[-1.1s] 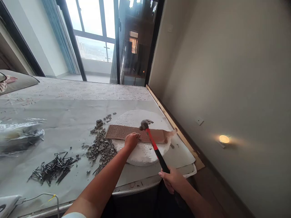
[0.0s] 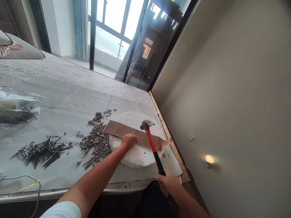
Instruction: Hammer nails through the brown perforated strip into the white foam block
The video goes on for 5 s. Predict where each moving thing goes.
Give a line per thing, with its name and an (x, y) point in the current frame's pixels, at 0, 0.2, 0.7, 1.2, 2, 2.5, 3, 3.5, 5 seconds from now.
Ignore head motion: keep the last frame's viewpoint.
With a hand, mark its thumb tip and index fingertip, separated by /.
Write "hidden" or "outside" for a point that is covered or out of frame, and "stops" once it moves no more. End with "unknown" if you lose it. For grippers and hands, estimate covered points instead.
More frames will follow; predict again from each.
claw hammer with red and black handle: (155, 153) (157, 153) (154, 154) (145, 172) (157, 166) (158, 163) (159, 161) (158, 162) (162, 148)
dark metal nail: hidden hidden hidden hidden (100, 146) (141, 133) (140, 136) stops
left hand: (137, 138)/(137, 143) (135, 138)/(137, 139) (130, 131)/(131, 131) (89, 158)/(90, 160) (103, 148)/(101, 145) (144, 133)/(138, 136) (142, 135)/(137, 138) (141, 136)/(137, 141) (140, 138)/(138, 143)
right hand: (156, 177)/(159, 177) (157, 175)/(160, 175) (154, 179)/(158, 180) (140, 196)/(145, 198) (151, 189)/(152, 191) (153, 186)/(154, 188) (155, 185)/(156, 187) (154, 184)/(156, 186) (162, 176)/(165, 175)

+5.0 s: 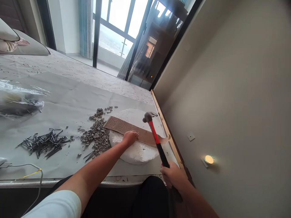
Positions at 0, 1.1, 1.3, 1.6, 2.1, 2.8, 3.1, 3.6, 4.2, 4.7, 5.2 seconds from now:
claw hammer with red and black handle: (159, 146) (158, 147) (151, 156) (152, 154) (154, 165) (162, 167) (159, 164) (157, 165) (160, 166) stops
dark metal nail: hidden hidden hidden hidden hidden (104, 139) (127, 133) (133, 142) (139, 132) (141, 134) (140, 135)
left hand: (138, 136)/(137, 141) (138, 136)/(137, 141) (135, 136)/(137, 137) (132, 129)/(134, 129) (90, 152)/(91, 153) (106, 141)/(104, 141) (130, 135)/(127, 133) (135, 138)/(134, 142) (140, 131)/(139, 135) (142, 133)/(139, 138) (141, 134)/(139, 138)
right hand: (158, 172)/(161, 172) (157, 172)/(160, 172) (154, 179)/(157, 177) (155, 177)/(158, 175) (150, 189)/(153, 190) (157, 191)/(157, 190) (154, 190)/(156, 190) (152, 190)/(154, 190) (157, 195)/(157, 195) (159, 190)/(159, 190) (158, 190)/(158, 191)

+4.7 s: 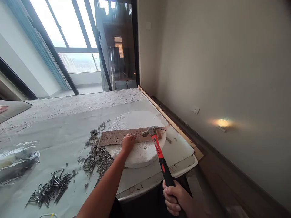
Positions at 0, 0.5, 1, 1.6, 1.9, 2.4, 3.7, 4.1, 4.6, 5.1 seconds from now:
claw hammer with red and black handle: (162, 160) (161, 161) (158, 157) (153, 145) (156, 143) (152, 153) (151, 165) (159, 167) (164, 167) (164, 164)
left hand: (136, 135)/(136, 141) (136, 136)/(136, 141) (137, 138)/(137, 143) (136, 138)/(137, 144) (136, 138)/(137, 143) (136, 138)/(138, 143) (99, 158)/(101, 158) (97, 185)/(98, 186) (97, 186)/(97, 187) (96, 177)/(96, 179)
right hand: (165, 191)/(167, 189) (164, 191)/(166, 190) (163, 184)/(168, 183) (160, 173)/(164, 171) (163, 171)/(165, 169) (163, 175)/(166, 173) (153, 196)/(159, 195) (160, 201)/(164, 198) (165, 199)/(170, 197) (167, 196)/(170, 192)

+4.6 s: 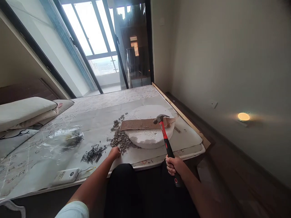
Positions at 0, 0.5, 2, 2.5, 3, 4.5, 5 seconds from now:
claw hammer with red and black handle: (166, 142) (167, 139) hidden (167, 135) (164, 128) (160, 133) (160, 134)
dark metal nail: hidden (120, 149) (150, 124) stops
left hand: (120, 155)/(120, 155) (119, 149)/(119, 150) (150, 122)/(149, 127) (150, 123)/(150, 128) (151, 124)/(150, 128) stops

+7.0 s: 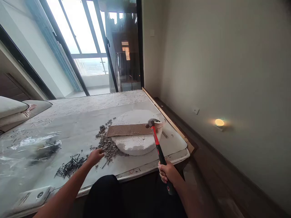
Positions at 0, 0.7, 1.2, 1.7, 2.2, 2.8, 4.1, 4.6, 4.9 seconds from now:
claw hammer with red and black handle: (158, 147) (160, 145) (158, 144) (157, 144) (155, 145) (150, 133) (150, 142) (153, 149) (155, 148)
dark metal nail: (104, 152) (139, 128) (140, 129) (140, 129) (140, 131) (139, 130) hidden hidden hidden
dark metal nail: (105, 165) (105, 165) (105, 165) (105, 165) (105, 165) (105, 165) (105, 165) (105, 165) (109, 155)
left hand: (104, 154)/(105, 153) (140, 127)/(138, 131) (140, 128)/(138, 133) (140, 128)/(139, 133) (140, 130)/(140, 135) (139, 131)/(141, 135) (131, 129)/(134, 128) (104, 159)/(105, 160) (105, 164)/(105, 166)
right hand: (157, 167)/(161, 167) (158, 164)/(162, 165) (157, 162)/(160, 164) (156, 162)/(159, 164) (155, 162)/(159, 163) (153, 152)/(156, 151) (156, 158)/(157, 157) (153, 169)/(158, 170) (154, 169)/(159, 170)

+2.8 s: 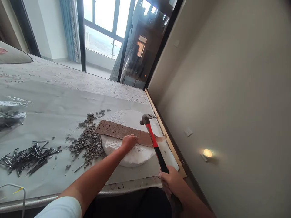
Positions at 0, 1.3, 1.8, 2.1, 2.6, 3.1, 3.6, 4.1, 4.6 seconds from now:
claw hammer with red and black handle: (157, 149) (151, 159) (153, 169) (157, 171) (161, 169) (161, 167) (160, 166) stops
dark metal nail: (80, 167) (80, 167) (80, 167) (92, 157) (111, 139) (138, 134) stops
left hand: (138, 139)/(137, 143) (130, 134)/(133, 134) (83, 161)/(83, 163) (81, 168)/(80, 171) (114, 140)/(111, 143) (141, 134)/(138, 138) (140, 134)/(137, 139) (140, 134)/(138, 137) (140, 136)/(137, 141)
right hand: (157, 176)/(159, 176) (154, 183)/(156, 182) (150, 198)/(153, 199) (152, 200)/(156, 201) (157, 197)/(159, 198) (157, 193)/(159, 195) (156, 190)/(158, 194) stops

